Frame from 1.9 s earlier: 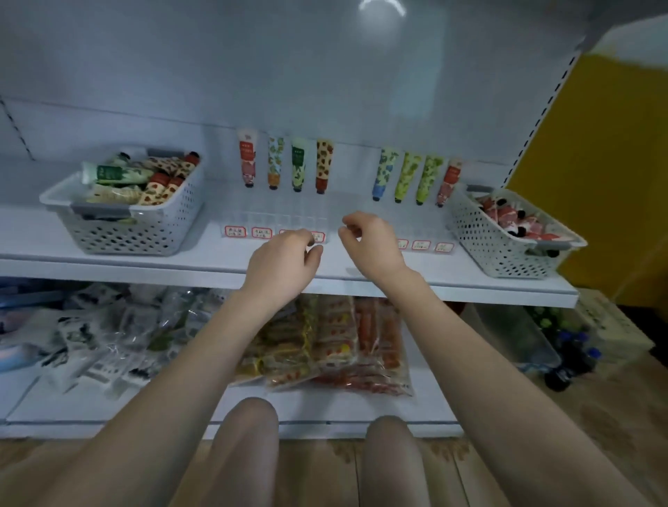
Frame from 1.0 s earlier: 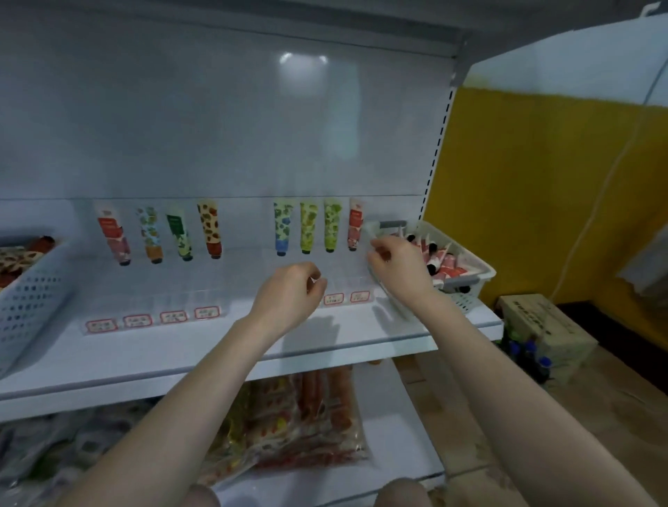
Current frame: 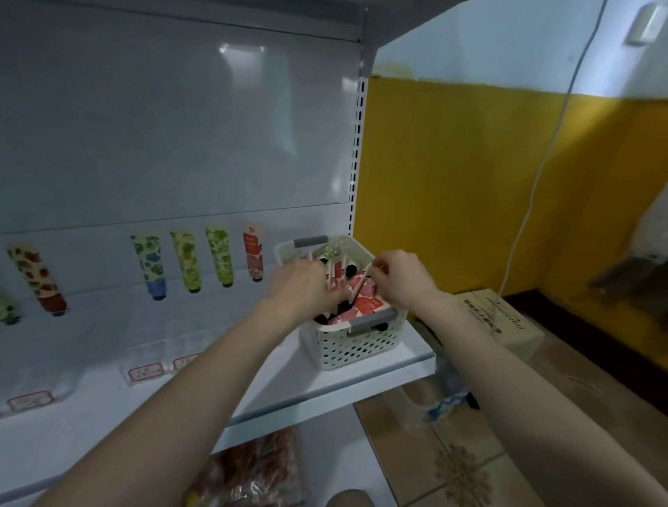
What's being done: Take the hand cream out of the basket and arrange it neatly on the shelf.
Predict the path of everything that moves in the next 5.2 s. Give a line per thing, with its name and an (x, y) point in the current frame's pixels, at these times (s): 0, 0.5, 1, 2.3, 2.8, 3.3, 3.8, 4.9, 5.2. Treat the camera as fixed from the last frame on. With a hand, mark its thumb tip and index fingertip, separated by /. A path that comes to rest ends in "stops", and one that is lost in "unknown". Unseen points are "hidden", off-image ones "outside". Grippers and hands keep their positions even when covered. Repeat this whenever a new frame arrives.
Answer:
pink and red hand cream tube: (360, 286) (350, 292) (348, 272) (232, 251) (226, 253) (225, 254) (230, 254) stops
pink and red hand cream tube: (330, 278) (329, 267) (265, 260) (169, 282) (166, 283) (160, 283) (166, 281) (176, 280) (176, 279)
left hand: (351, 284)/(321, 286) (340, 279)/(330, 281) (271, 267)/(264, 260) (175, 287)/(171, 279) (175, 286)/(170, 281) (164, 284)/(167, 280) (166, 281)/(172, 284) (174, 281)/(183, 284) (174, 280)/(183, 282)
right hand: (371, 265)/(373, 274) (342, 273)/(365, 271) (343, 265)/(352, 269) (240, 224)/(242, 226) (239, 225)/(248, 233) (234, 219)/(246, 237) (234, 219)/(243, 233) (241, 222)/(249, 238) (241, 220)/(246, 229)

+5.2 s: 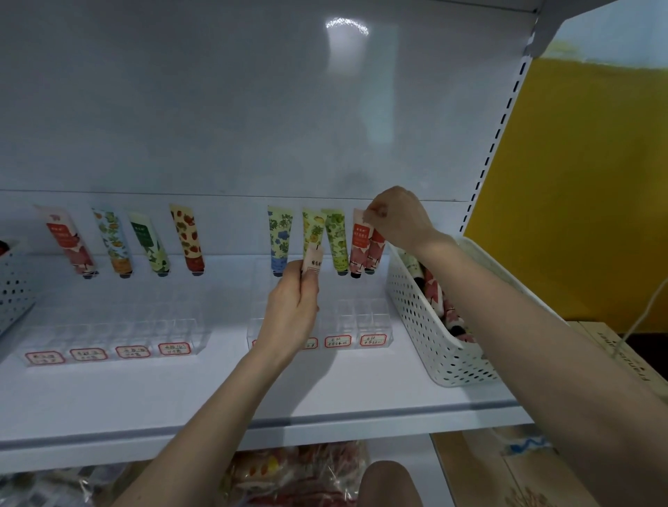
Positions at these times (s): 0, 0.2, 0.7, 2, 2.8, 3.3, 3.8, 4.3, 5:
pink and red hand cream tube: (311, 262) (312, 263) (309, 259) (320, 269) (407, 249) (387, 246) (382, 256) stops
left hand: (310, 263)/(317, 266) (310, 263)/(317, 267) (306, 260)/(314, 263) (337, 272)/(326, 259) (361, 360)/(354, 344) (363, 374)/(357, 379) stops
right hand: (367, 209)/(369, 219) (369, 208)/(369, 218) (339, 198)/(338, 200) (369, 186)/(368, 202) (417, 216)/(417, 218) (401, 214)/(399, 219) (393, 226)/(393, 231) (387, 227)/(390, 235) (385, 192)/(379, 187)

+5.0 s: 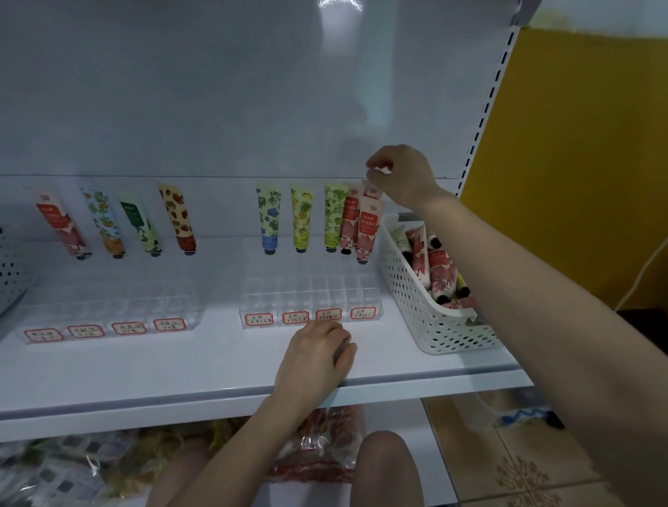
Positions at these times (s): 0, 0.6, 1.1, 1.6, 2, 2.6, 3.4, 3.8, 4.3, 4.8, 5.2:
left hand: (350, 344)/(346, 349) (349, 343)/(345, 350) (349, 342)/(344, 350) (350, 344)/(346, 349) (350, 344)/(347, 351) (345, 314)/(342, 323) (330, 183)/(334, 184) (330, 181)/(332, 174) (332, 178)/(333, 174) (394, 213)/(380, 215) (469, 269)/(442, 258)
right hand: (372, 167)/(367, 162) (348, 183)/(357, 186) (340, 181)/(346, 182) (349, 181)/(353, 182) (347, 187)/(342, 187) (342, 188)/(345, 193) (347, 190)/(350, 194) (348, 187)/(349, 189) (353, 181)/(350, 186) (411, 177)/(407, 179) (490, 263)/(507, 278)

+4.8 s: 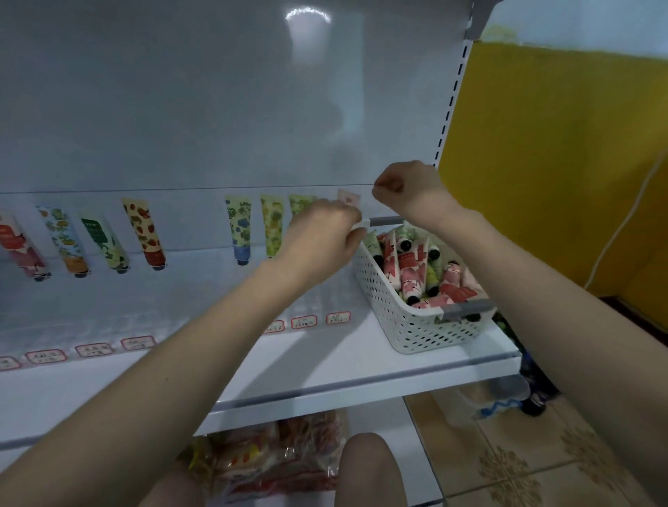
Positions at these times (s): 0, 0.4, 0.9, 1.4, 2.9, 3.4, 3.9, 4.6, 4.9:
pink and red hand cream tube: hidden hidden hidden hidden (385, 209) (373, 196) (335, 232) (321, 237) (322, 236)
pink and red hand cream tube: hidden hidden hidden hidden (240, 329) (249, 327) (252, 325) stops
left hand: (362, 219)/(349, 222) (436, 269)/(410, 260) (427, 277)/(411, 266) (435, 268)/(425, 263) (257, 287)/(251, 287) (266, 293)/(261, 290) stops
right hand: (377, 183)/(373, 185) (455, 263)/(471, 276) (432, 268)/(460, 270) (435, 260)/(443, 258) (368, 223)/(370, 221) (357, 195)/(360, 198) (327, 210)/(339, 216) (327, 212)/(335, 223) (322, 196)/(323, 201)

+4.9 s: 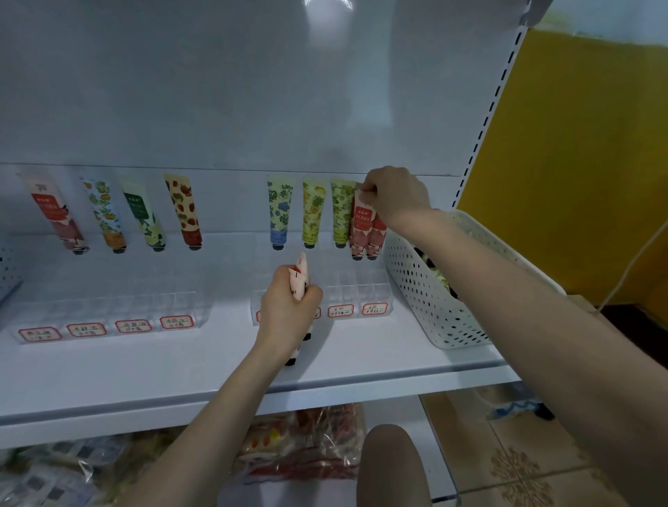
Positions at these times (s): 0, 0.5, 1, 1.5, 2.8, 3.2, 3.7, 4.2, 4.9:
pink and red hand cream tube: (377, 237) (377, 237) (377, 237) (377, 237) (377, 237) (377, 237) (377, 237) (382, 225) (381, 225)
pink and red hand cream tube: (304, 290) (311, 290) (313, 287) (315, 284) stops
pink and red hand cream tube: (294, 314) (300, 314) (301, 311) (304, 307) stops
left hand: (308, 280)/(304, 273) (320, 279)/(312, 274) (320, 276)/(314, 271) (324, 274)/(317, 269) (324, 273)/(317, 267) (324, 273)/(317, 266) (327, 272)/(320, 266) (327, 273)/(320, 269) (327, 271)/(321, 264)
right hand: (366, 183)/(365, 188) (373, 190)/(368, 195) (378, 172)/(372, 180) (387, 176)/(381, 182) (365, 188)/(364, 188) (369, 188)/(371, 191) (362, 191)/(364, 190) (389, 204)/(393, 208) (387, 200)/(389, 203)

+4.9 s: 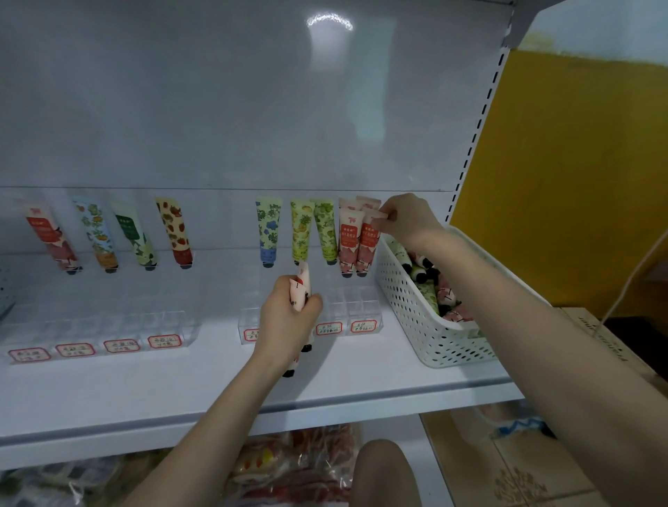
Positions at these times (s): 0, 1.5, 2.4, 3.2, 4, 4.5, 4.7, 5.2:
pink and red hand cream tube: (305, 300) (289, 298) (317, 288) (358, 268) (370, 251) stops
pink and red hand cream tube: (294, 324) (278, 321) (291, 326) (301, 346) (292, 338) stops
left hand: (313, 289)/(307, 282) (298, 287)/(291, 278) (316, 273)/(316, 263) (343, 297)/(329, 290) (305, 288)/(302, 293) stops
right hand: (375, 218)/(377, 221) (333, 199)/(329, 199) (334, 231)/(335, 240) (360, 234)/(360, 231) (366, 216)/(365, 215) (370, 218)/(373, 219) (373, 218)/(376, 219) (365, 218)/(368, 219)

